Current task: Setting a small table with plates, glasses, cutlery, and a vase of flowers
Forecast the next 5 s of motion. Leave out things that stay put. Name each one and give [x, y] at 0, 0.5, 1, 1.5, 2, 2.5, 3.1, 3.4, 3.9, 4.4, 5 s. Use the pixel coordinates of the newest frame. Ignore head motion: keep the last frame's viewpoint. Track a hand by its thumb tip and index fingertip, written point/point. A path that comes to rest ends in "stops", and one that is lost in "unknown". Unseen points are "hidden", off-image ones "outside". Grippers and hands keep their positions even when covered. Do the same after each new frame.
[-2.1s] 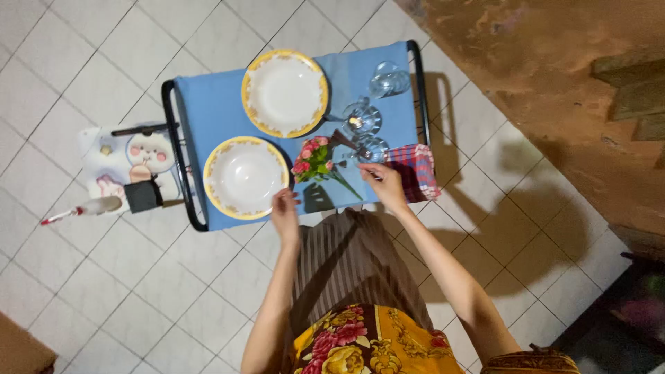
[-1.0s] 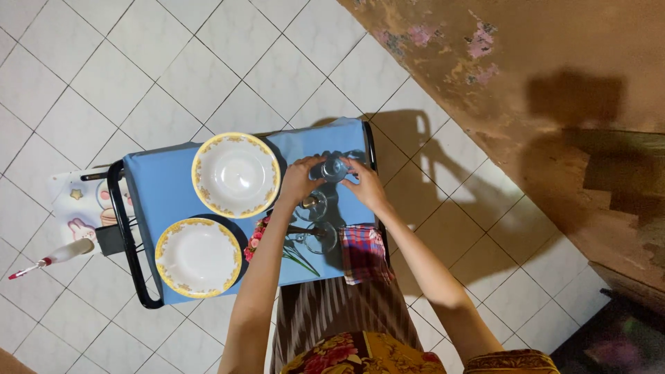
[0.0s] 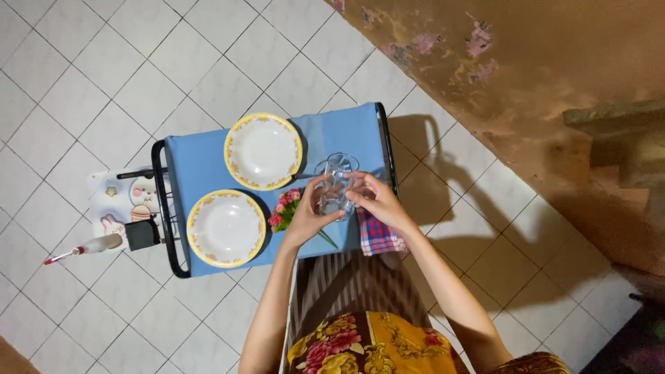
tall clear drinking glass: [336, 185] [330, 235] [357, 225] [364, 223] [375, 227] [358, 263] [243, 317] [169, 336] [85, 360] [66, 370] outside
red and blue plaid cloth: [380, 233] [380, 233] [378, 221] [377, 222] [384, 223] [378, 234] [297, 255] [233, 276] [63, 320] outside [69, 322]
left hand: [344, 216]/[332, 177] [340, 245]/[326, 215] [361, 235]/[353, 221] [365, 230]/[362, 225] [378, 240]/[368, 225] [363, 269]/[352, 239] [280, 307]/[265, 275] [225, 321]/[210, 286] [170, 331]/[139, 300] [156, 335]/[120, 307] [163, 337]/[132, 309]
right hand: [349, 195]/[346, 177] [346, 231]/[343, 215] [384, 214]/[400, 203] [385, 223]/[392, 218] [395, 221]/[395, 214] [397, 214]/[384, 209] [323, 220]/[316, 214] [263, 233]/[256, 234] [142, 312]/[138, 292] [67, 347]/[65, 316] [101, 299]/[130, 298]

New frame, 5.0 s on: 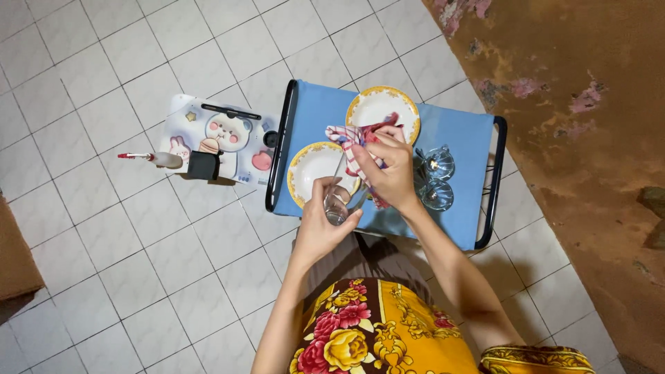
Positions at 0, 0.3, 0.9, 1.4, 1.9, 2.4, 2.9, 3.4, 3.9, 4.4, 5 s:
tall clear drinking glass: [343, 189] [359, 192] [353, 174] [362, 187] [361, 182] [368, 180] [365, 187] stops
left hand: [359, 211]/[337, 179] [354, 205]/[365, 187] [359, 187]/[341, 175] [337, 178]/[374, 191] [360, 191]/[350, 185] [344, 180]/[352, 173] [340, 175]/[377, 189] [360, 184]/[353, 178] [342, 177]/[354, 173] [337, 173]/[375, 190] [361, 185]/[355, 178]
right hand: [354, 149]/[364, 162] [367, 138]/[362, 147] [365, 129]/[371, 147] [372, 131]/[380, 151] [374, 125]/[381, 149] [378, 121]/[385, 145] [378, 123]/[374, 144] [370, 134]/[375, 153] [378, 127]/[385, 151] [380, 126]/[371, 147] [374, 126]/[377, 154]

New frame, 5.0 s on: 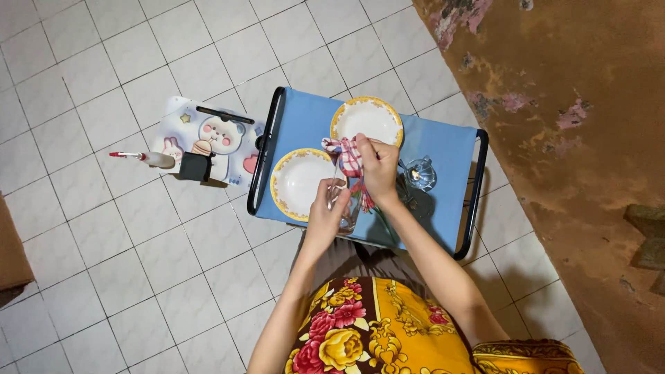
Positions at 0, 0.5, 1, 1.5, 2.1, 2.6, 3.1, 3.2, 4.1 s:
tall clear drinking glass: [348, 195] [342, 189] [327, 166] [318, 151] [323, 154] [339, 185] [331, 156] [336, 164] [340, 182]
red and blue plaid cloth: [346, 157] [361, 142] [344, 137] [340, 166] [344, 171] [347, 131] [345, 166] [352, 149] [342, 129]
left hand: [347, 193]/[341, 186] [327, 179]/[351, 181] [311, 167]/[316, 146] [299, 159]/[306, 139] [302, 158]/[309, 138] [317, 170]/[339, 160] [312, 157]/[318, 151] [318, 162]/[323, 155] [319, 164]/[340, 161]
right hand: [360, 136]/[363, 163] [403, 120]/[374, 117] [325, 169]/[338, 128] [329, 201]/[338, 164] [331, 202]/[346, 165] [348, 152]/[365, 112] [335, 193]/[356, 156] [338, 181]/[363, 141] [355, 160]/[373, 121]

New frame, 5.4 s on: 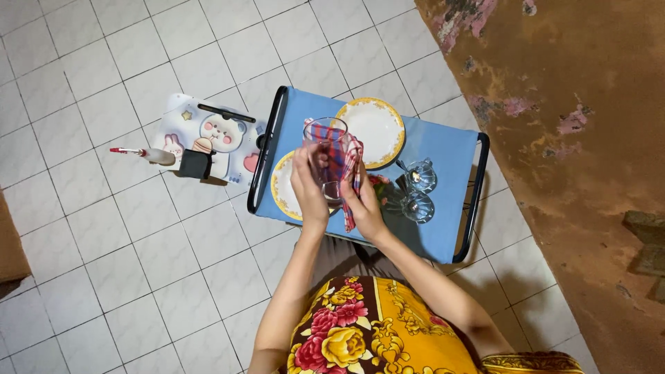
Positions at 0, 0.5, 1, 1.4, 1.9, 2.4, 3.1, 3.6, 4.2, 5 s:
tall clear drinking glass: [328, 159] [338, 159] [324, 154] [355, 162] [358, 166] [360, 164] [332, 174] [343, 208] [350, 201] [359, 204]
red and blue plaid cloth: [344, 161] [318, 173] [353, 205] [335, 192] [325, 192] [318, 186] [383, 128] [360, 157] [367, 153] [369, 164]
left hand: [298, 155]/[312, 144] [358, 182]/[325, 146] [348, 172]/[313, 143] [369, 184]/[333, 149] [370, 187]/[334, 153] [380, 190]/[342, 154] [343, 187]/[319, 160] [324, 184]/[351, 182] [317, 181]/[354, 187] [338, 193]/[372, 211]
right hand: [343, 182]/[350, 151] [362, 158]/[342, 157] [356, 176]/[342, 178] [366, 181]/[351, 180] [365, 182]/[349, 180] [363, 179]/[347, 177] [374, 178]/[366, 175] [344, 167]/[355, 172] [376, 145]/[379, 163] [406, 139]/[393, 146]

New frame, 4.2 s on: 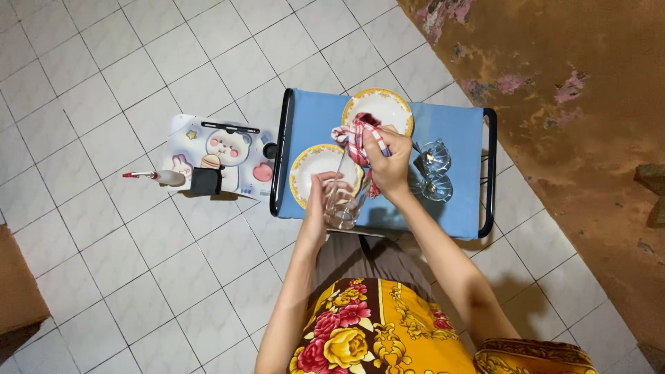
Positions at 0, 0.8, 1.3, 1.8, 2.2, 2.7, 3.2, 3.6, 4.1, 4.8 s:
tall clear drinking glass: [347, 191] [357, 194] [356, 177] [363, 194] [364, 189] [367, 177] [361, 163] [354, 177] [363, 189] [368, 186]
red and blue plaid cloth: [357, 140] [362, 153] [373, 146] [376, 153] [373, 147] [365, 144] [397, 139] [369, 150] [374, 172] [387, 170]
left hand: [312, 174]/[349, 178] [334, 185]/[369, 199] [367, 195]/[357, 190] [361, 198]/[353, 192] [346, 178]/[373, 194] [367, 181]/[362, 178] [369, 186]/[347, 166] [370, 192]/[336, 167] [374, 205]/[347, 182] [381, 196]/[360, 172]
right hand: [365, 132]/[370, 150] [396, 124]/[383, 132] [387, 136]/[383, 152] [374, 140]/[377, 156] [402, 130]/[390, 143] [401, 145]/[375, 143] [380, 171]/[384, 142] [373, 141]/[364, 118] [372, 145]/[364, 156] [416, 139]/[383, 140]

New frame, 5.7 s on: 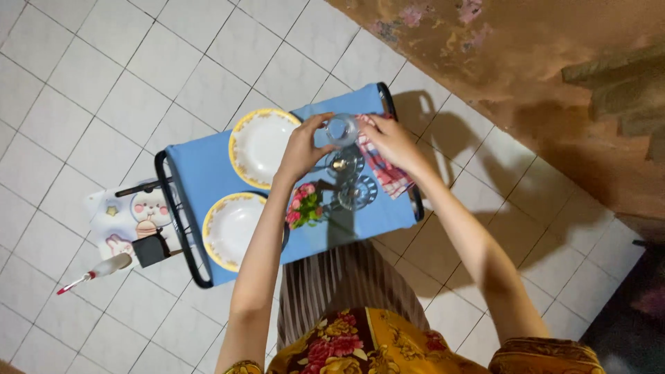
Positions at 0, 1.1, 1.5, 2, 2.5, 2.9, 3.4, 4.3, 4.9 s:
tall clear drinking glass: [341, 131] [340, 140] [328, 123] stops
red and blue plaid cloth: [384, 158] [374, 160] [383, 152] [349, 202] [201, 314] [137, 373] outside [165, 298] [94, 270]
left hand: [340, 149]/[333, 116] [335, 148]/[332, 124] [323, 148]/[317, 122] [315, 199]/[301, 178] [181, 322]/[183, 307] outside/[150, 342] outside/[107, 372] [155, 313]/[143, 309] [108, 303]/[89, 301]
right hand: [361, 125]/[358, 128] [353, 130]/[349, 136] [370, 120]/[361, 121] [358, 156]/[330, 153] [217, 299]/[219, 282] [121, 371]/[132, 350] outside [198, 282]/[188, 281] [147, 272]/[142, 255]

